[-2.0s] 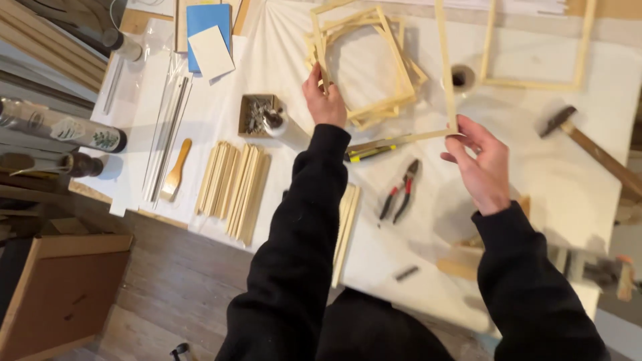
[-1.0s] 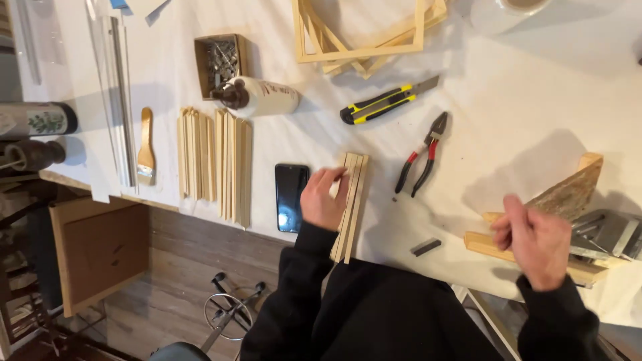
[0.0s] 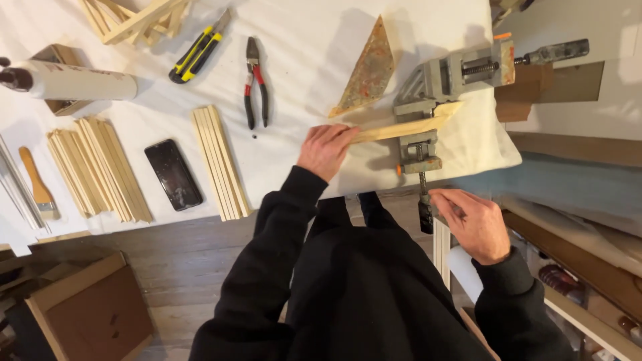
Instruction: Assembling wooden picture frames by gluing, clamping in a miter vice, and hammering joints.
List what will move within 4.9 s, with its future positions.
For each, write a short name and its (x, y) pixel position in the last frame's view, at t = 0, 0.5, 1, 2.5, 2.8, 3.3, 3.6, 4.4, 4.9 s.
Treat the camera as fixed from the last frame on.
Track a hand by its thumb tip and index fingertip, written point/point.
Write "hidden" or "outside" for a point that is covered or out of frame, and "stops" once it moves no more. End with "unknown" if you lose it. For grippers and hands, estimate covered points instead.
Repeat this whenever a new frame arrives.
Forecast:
yellow and black utility knife: (199, 50) (199, 50) (200, 44) (457, 171) (468, 163) (469, 153) (461, 159) (465, 164) (475, 150)
left hand: (347, 152)/(356, 129) (276, 105)/(237, 81) (200, 74)/(180, 45) (406, 148)/(418, 124) stops
right hand: (439, 201)/(435, 192) (429, 187)/(428, 177) (423, 185)/(422, 172) (446, 153)/(442, 133) (448, 150)/(445, 131) (446, 151)/(446, 131) (448, 141)/(450, 127) (444, 148)/(440, 129) (446, 145)/(445, 128)

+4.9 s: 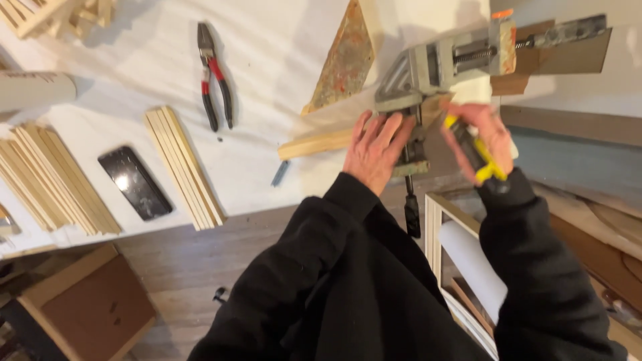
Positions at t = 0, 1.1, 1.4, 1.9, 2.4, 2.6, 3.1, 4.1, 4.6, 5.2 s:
yellow and black utility knife: (475, 150) (471, 168) (489, 146) (476, 155) (475, 173) (567, 181) (437, 348) (87, 116) (55, 148) (55, 148)
L-shaped wooden frame half: (176, 170) (176, 170) (176, 170) (176, 170) (176, 170) (176, 170) (176, 170) (194, 146) (191, 175) outside
left hand: (393, 145)/(409, 118) (395, 142)/(410, 117) (397, 141)/(413, 119) (394, 144)/(413, 119) (395, 145)/(412, 119) (422, 171)/(422, 131) (306, 272)/(312, 265) (202, 183)/(186, 175) (184, 209)/(170, 202) outside
right hand: (441, 140)/(440, 122) (445, 142)/(442, 125) (448, 137)/(453, 120) (451, 135)/(455, 116) (452, 134)/(460, 117) (470, 160)/(477, 143) (403, 262)/(395, 237) (163, 87)/(126, 65) (218, 148)/(212, 139) (55, 77)/(55, 128)

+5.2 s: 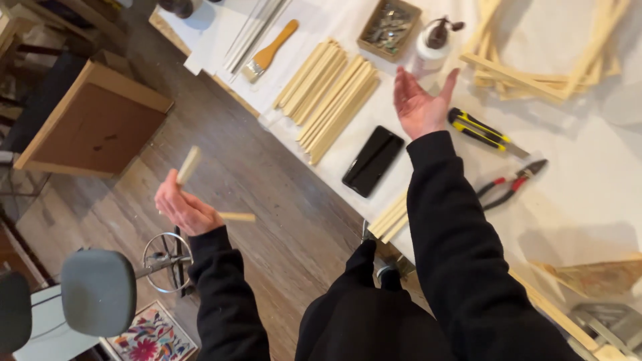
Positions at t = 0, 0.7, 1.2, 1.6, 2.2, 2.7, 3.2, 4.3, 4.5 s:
white glue bottle with brown nozzle: (431, 48) (537, 115) (570, 232) outside outside (640, 326) (637, 320) outside outside
L-shaped wooden frame half: (201, 201) (245, 227) (254, 226) (268, 266) (286, 277) (295, 273) (297, 271) stops
left hand: (183, 193)/(173, 171) (295, 197)/(293, 178) (324, 222)/(321, 214) (359, 283)/(364, 267) (392, 307)/(405, 294) (405, 312)/(417, 297) (408, 312)/(420, 297) (409, 307)/(423, 293) (410, 310)/(425, 296)
right hand: (462, 70)/(403, 71) (547, 113)/(519, 105) (575, 229)/(639, 232) outside outside outside outside outside outside

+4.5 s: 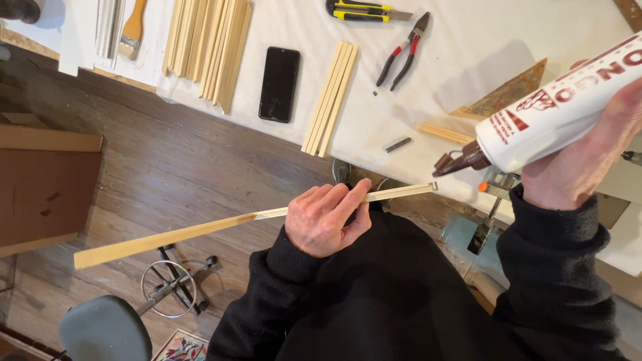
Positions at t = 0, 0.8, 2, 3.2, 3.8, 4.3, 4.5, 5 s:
white glue bottle with brown nozzle: (560, 108) (444, 89) (435, 94) outside stops
L-shaped wooden frame half: (257, 216) (339, 197) (335, 196) (217, 197) (257, 169) (264, 190) (263, 196) (262, 199)
left hand: (362, 199)/(366, 178) (420, 181)/(411, 178) (421, 187)/(415, 178) (305, 167)/(302, 153) (353, 167)/(358, 150) (366, 181)/(372, 164) (368, 185)/(372, 168) (369, 188)/(373, 171)
right hand: (631, 113)/(612, 71) (517, 77)/(468, 54) (507, 81)/(460, 45) (394, 36)/(382, 26) (454, 178)/(438, 155) (479, 190)/(466, 170) stops

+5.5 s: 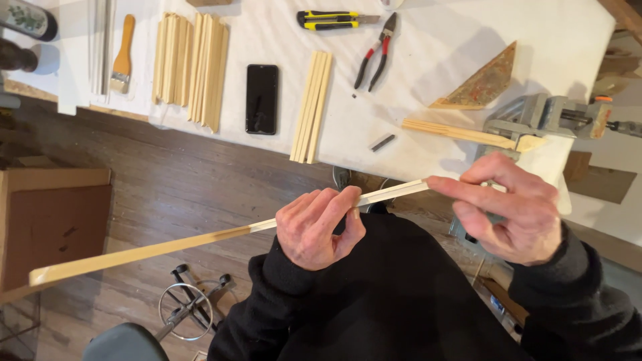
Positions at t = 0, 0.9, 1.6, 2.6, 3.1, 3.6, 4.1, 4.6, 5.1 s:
L-shaped wooden frame half: (251, 229) (249, 233) (246, 233) (312, 215) (279, 191) (293, 214) (286, 214) (283, 213) (283, 209)
left hand: (352, 205)/(353, 189) (350, 204)/(350, 189) (348, 203)/(348, 187) (181, 165)/(216, 165) (319, 199)/(304, 181) (372, 203)/(407, 174) (368, 201)/(407, 173) stops
right hand: (462, 194)/(444, 177) (457, 190)/(445, 172) (456, 193)/(442, 172) (427, 169)/(429, 106) (408, 182)/(450, 116) (475, 195)/(475, 178) (480, 191)/(472, 177) (468, 196)/(457, 179) (467, 193)/(458, 174)

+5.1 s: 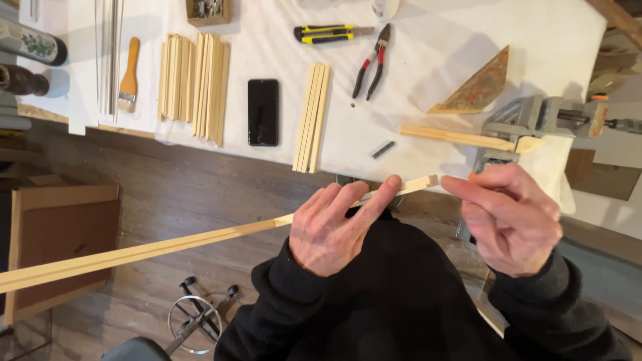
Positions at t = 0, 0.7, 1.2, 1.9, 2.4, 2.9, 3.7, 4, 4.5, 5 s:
white glue bottle with brown nozzle: (384, 9) (384, 9) (384, 9) (384, 9) (384, 9) outside (317, 123) (296, 150) (318, 155) (325, 152)
L-shaped wooden frame half: (279, 222) (358, 138) (495, 92) (587, 30) (417, 52) stops
L-shaped wooden frame half: (304, 117) (304, 117) (304, 117) (328, 113) (295, 122) (143, 225) (215, 259) (207, 268) (203, 271) (204, 273)
left hand: (364, 209)/(396, 178) (419, 214)/(441, 199) (442, 214)/(465, 202) (324, 115)/(317, 108) (295, 133)/(291, 126) (192, 200)/(189, 185) (326, 193)/(305, 197) (328, 199)/(308, 198) stops
right hand: (462, 199)/(451, 181) (449, 169)/(436, 131) (474, 147)/(493, 96) (579, 79)/(620, 51) outside/(399, 33) outside/(378, 2) (534, 50)/(481, 33) (511, 66)/(471, 42) (511, 66)/(486, 36) (507, 60)/(489, 38)

